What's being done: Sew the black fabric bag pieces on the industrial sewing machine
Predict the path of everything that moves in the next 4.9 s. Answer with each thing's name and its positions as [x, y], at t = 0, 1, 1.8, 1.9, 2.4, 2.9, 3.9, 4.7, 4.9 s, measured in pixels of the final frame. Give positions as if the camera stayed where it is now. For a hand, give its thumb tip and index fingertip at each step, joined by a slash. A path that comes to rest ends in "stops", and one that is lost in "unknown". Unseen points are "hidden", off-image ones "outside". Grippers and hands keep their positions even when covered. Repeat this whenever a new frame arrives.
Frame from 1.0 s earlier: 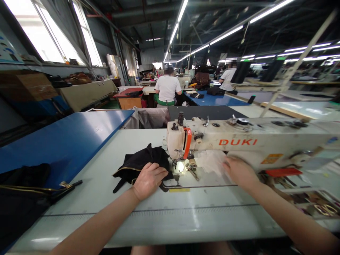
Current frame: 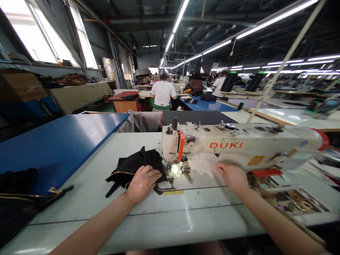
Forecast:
black fabric pouch with gold zipper: [136, 168] [136, 167] [136, 166] [138, 165] [144, 166] [144, 166] [143, 167] stops
translucent white paper strip: [212, 169] [184, 183] [165, 182] [164, 183] hidden hidden hidden hidden hidden
left hand: [157, 179]/[163, 176] [156, 179]/[161, 174] [154, 175]/[160, 171] [156, 176]/[162, 172] [163, 181]/[166, 179] [163, 182]/[166, 180] [164, 184]/[167, 180] [163, 190]/[167, 183] [162, 187]/[165, 183]
right hand: [219, 167]/[219, 171] [193, 183]/[187, 184] [177, 185]/[170, 184] [175, 186]/[168, 185] [174, 186]/[170, 187] stops

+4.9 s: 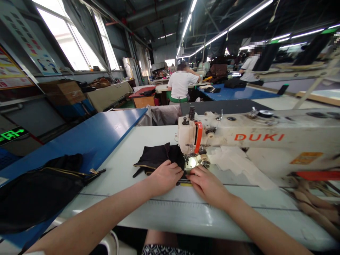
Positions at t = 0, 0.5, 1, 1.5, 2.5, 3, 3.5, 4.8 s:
black fabric pouch with gold zipper: [160, 160] [161, 159] [163, 153] [162, 153] [162, 150] [162, 150] [146, 175] [122, 193]
left hand: [179, 179]/[182, 175] [181, 176]/[182, 174] [185, 168]/[186, 165] [184, 168]/[186, 164] [184, 163]/[185, 161] [183, 162]/[185, 161] [163, 185]/[171, 180] [148, 168]/[156, 166]
right hand: [192, 181]/[186, 180] [192, 179]/[188, 181] [194, 170]/[192, 172] [194, 170]/[193, 172] [196, 168]/[191, 168] [196, 168]/[191, 168] [170, 186]/[166, 179] [147, 178]/[142, 182]

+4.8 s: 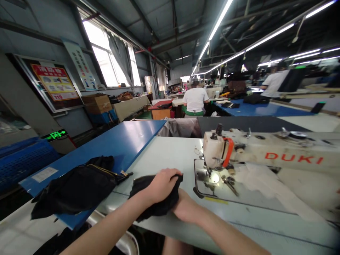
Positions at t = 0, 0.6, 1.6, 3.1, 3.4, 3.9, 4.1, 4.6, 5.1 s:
black fabric pouch with gold zipper: [155, 195] [171, 204] [182, 200] [181, 195] [181, 195] [181, 195] [181, 195] [181, 195] [177, 194]
translucent white paper strip: hidden hidden hidden [265, 188] [268, 184] [271, 184] [271, 183] [226, 190] [211, 190]
left hand: [177, 176]/[183, 174] [196, 184]/[198, 185] [207, 187]/[205, 185] [208, 185]/[205, 184] [208, 185]/[205, 184] [208, 185]/[205, 184] [208, 185]/[205, 184] [207, 182]/[204, 181] [202, 180]/[199, 180]
right hand: [176, 184]/[172, 188] [197, 185]/[196, 191] [229, 187]/[222, 185] [279, 188]/[276, 193] [279, 185]/[277, 188] [272, 179]/[273, 185] [275, 179]/[273, 183] [238, 192]/[229, 187] [218, 197]/[210, 189]

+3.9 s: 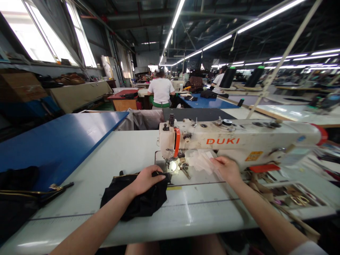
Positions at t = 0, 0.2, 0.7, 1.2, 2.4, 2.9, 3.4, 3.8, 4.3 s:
black fabric pouch with gold zipper: [136, 195] [136, 195] [136, 195] [131, 196] [141, 196] [142, 196] [143, 197] [142, 197] [140, 196]
translucent white paper strip: [212, 163] [213, 162] [179, 177] [167, 181] hidden hidden hidden hidden hidden
left hand: [165, 176]/[163, 175] [165, 176]/[163, 176] [163, 174]/[161, 174] [158, 173]/[156, 173] [167, 175]/[164, 175] [167, 173]/[164, 173] [167, 173]/[164, 173] [166, 173]/[164, 172] [164, 177]/[169, 176]
right hand: [213, 159]/[214, 163] [215, 159]/[214, 161] [188, 177]/[182, 174] [173, 186]/[166, 180] [174, 189]/[170, 189] [174, 188]/[170, 188] [176, 186]/[171, 187] [175, 179]/[170, 180] [173, 179]/[170, 180]

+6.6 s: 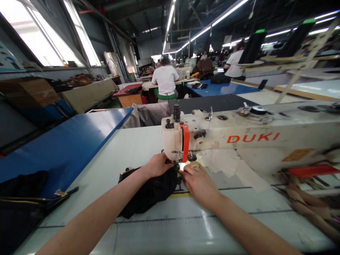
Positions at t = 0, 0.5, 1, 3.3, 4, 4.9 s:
black fabric pouch with gold zipper: [149, 189] [148, 187] [146, 188] outside outside [141, 199]
right hand: [184, 177]/[180, 176] [185, 176]/[183, 178] [186, 177]/[183, 179] outside outside [176, 202]/[177, 206]

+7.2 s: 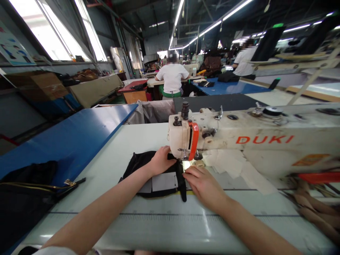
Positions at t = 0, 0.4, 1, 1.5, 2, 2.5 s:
left hand: [175, 161]/[177, 152] [180, 186]/[184, 183] stops
right hand: [188, 180]/[181, 178] [188, 185]/[182, 186] [191, 181]/[186, 184] [188, 178]/[183, 178] stops

